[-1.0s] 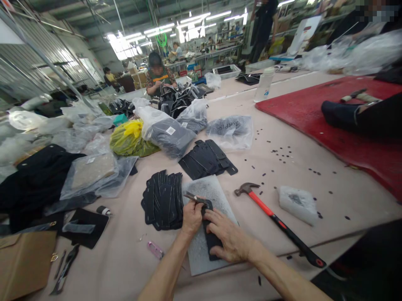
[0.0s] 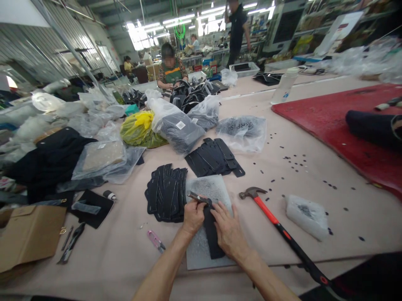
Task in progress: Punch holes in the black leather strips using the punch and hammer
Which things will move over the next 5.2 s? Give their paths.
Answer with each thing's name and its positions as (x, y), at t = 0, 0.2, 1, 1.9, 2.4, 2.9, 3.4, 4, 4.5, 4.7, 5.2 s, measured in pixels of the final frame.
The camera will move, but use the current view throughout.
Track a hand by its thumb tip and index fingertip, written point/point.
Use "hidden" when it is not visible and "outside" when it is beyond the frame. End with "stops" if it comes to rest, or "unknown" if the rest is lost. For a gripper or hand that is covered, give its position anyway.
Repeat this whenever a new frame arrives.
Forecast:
claw hammer with red and black handle: (278, 226) (278, 226) (278, 226) (277, 227) (275, 206) (288, 194) (261, 211) (266, 220) stops
metal hole punch: (199, 198) (198, 197) (203, 199) (205, 199) (208, 198) (208, 198) (209, 198) (206, 199) (190, 191) (191, 197) (192, 199)
right hand: (220, 223)/(210, 211) (219, 225)/(210, 211) (218, 227)/(211, 210) (276, 226)/(277, 225) (268, 209)/(270, 217) (266, 207)/(269, 212) (263, 210)/(271, 218) (227, 236)/(221, 213) (216, 260)/(209, 223) (215, 259)/(208, 223) (212, 214)/(207, 206)

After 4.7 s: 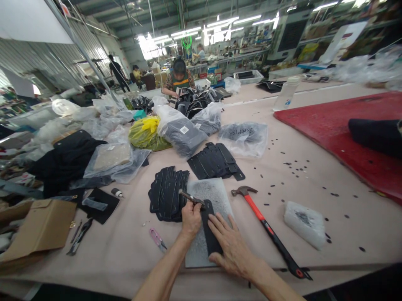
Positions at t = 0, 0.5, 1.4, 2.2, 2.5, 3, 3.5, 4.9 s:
claw hammer with red and black handle: (264, 224) (264, 224) (264, 224) (264, 224) (264, 224) (264, 224) (266, 229) (269, 213)
metal hole punch: (192, 197) (193, 200) (192, 200) (197, 198) (201, 200) (204, 200) (208, 200) (207, 201)
left hand: (198, 204)/(201, 204) (197, 206)/(201, 204) (199, 204)/(202, 202) (205, 202)/(208, 201) (205, 203)/(209, 201) (205, 203)/(210, 202) (206, 205)/(210, 204) (206, 205)/(209, 205)
right hand: (213, 258)/(207, 223) (211, 215)/(207, 207) (213, 236)/(210, 218) (215, 236)/(211, 216) (216, 236)/(211, 216) (220, 234)/(214, 217) (263, 232)/(265, 233) (263, 217)/(269, 225)

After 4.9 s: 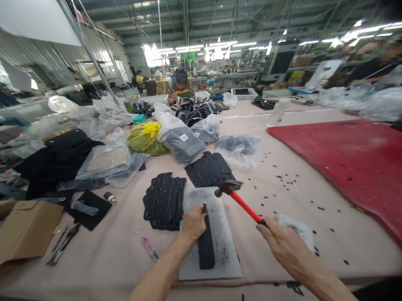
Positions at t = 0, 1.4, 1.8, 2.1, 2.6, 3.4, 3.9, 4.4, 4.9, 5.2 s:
metal hole punch: (205, 209) (190, 209) (190, 212) (189, 210) (189, 211) (184, 214) (185, 211) (184, 213) (184, 220) (182, 220)
black leather strip: (205, 240) (206, 239) (205, 239) (205, 239) (202, 240) (211, 236) (216, 242) (213, 237) stops
left hand: (204, 213)/(207, 214) (195, 215)/(198, 215) (194, 218)/(198, 214) (194, 217)/(198, 214) (195, 217)/(198, 215) (194, 217)/(194, 219) (196, 218)/(193, 213) (193, 216)/(189, 216) (193, 218)/(187, 222) (195, 223)/(189, 221)
right hand: (259, 227)/(265, 236) (211, 229)/(207, 219) (207, 218)/(208, 222) (210, 220)/(207, 217) (206, 230)/(209, 224) (211, 232)/(209, 219) (217, 244)/(215, 232) (215, 239)/(215, 228) (222, 259)/(218, 241) (223, 265)/(219, 244)

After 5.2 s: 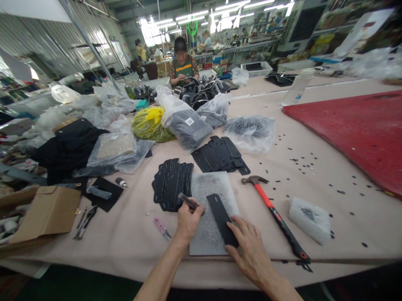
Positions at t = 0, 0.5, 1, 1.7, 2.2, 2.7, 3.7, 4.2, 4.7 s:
metal hole punch: (190, 203) (193, 204) (193, 204) (201, 189) (203, 190) (212, 193) (215, 191) stops
black leather strip: (222, 220) (223, 219) (215, 196) (212, 187) stops
left hand: (203, 206)/(197, 204) (199, 212)/(200, 206) (201, 210)/(203, 208) (210, 195)/(213, 193) (212, 195)/(215, 194) (213, 197)/(218, 195) (213, 198)/(215, 199) stops
right hand: (231, 244)/(227, 225) (236, 241)/(226, 223) (219, 212)/(217, 199) (221, 204)/(218, 191) (223, 203)/(218, 191) (223, 204)/(218, 191) (260, 208)/(261, 210) (268, 203)/(277, 215) (262, 202)/(265, 212)

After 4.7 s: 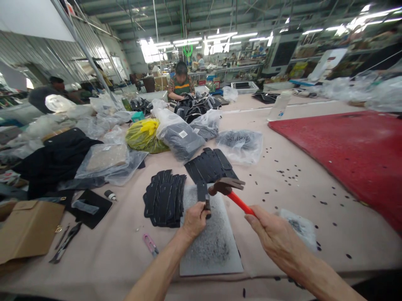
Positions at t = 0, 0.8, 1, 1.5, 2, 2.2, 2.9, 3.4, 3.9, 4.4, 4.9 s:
claw hammer with red and black handle: (259, 219) (251, 213) (254, 223) (260, 228) (258, 213) (250, 215) (260, 207) (261, 226) (253, 227) stops
metal hole punch: (207, 204) (207, 205) (207, 204) (205, 204) (208, 203) (207, 205) (207, 204) (207, 203) (191, 195) (195, 203) (196, 202)
left hand: (206, 211)/(209, 211) (205, 210)/(207, 212) (206, 211)/(208, 211) (205, 211)/(208, 212) (205, 211)/(209, 210) (205, 211)/(208, 210) (205, 211)/(208, 210) (205, 210)/(207, 210) (199, 201)/(200, 202) (198, 208)/(201, 205) (198, 209)/(201, 207)
right hand: (248, 215)/(252, 225) (243, 214)/(248, 221) (246, 216)/(249, 230) (250, 222)/(256, 237) (248, 213)/(252, 221) (245, 216)/(251, 224) (255, 206)/(254, 210) (253, 220)/(250, 214) (213, 216)/(210, 209) (211, 216)/(208, 212) (228, 248)/(223, 251)

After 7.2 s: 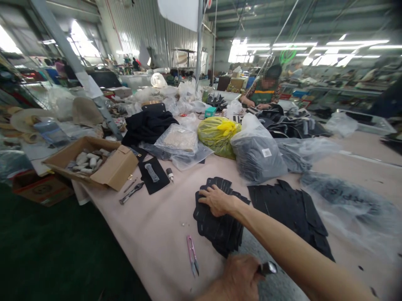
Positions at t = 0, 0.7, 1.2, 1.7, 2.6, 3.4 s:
metal hole punch: hidden (258, 263) (259, 262) (259, 260) (255, 256) (247, 258)
black leather strip: (210, 201) (228, 198) (232, 203) (251, 224) (275, 298) (280, 290)
right hand: (210, 211)/(201, 203) (227, 208)/(221, 201) (232, 210)/(240, 201) (260, 232)/(262, 236) outside/(268, 267) outside/(302, 290)

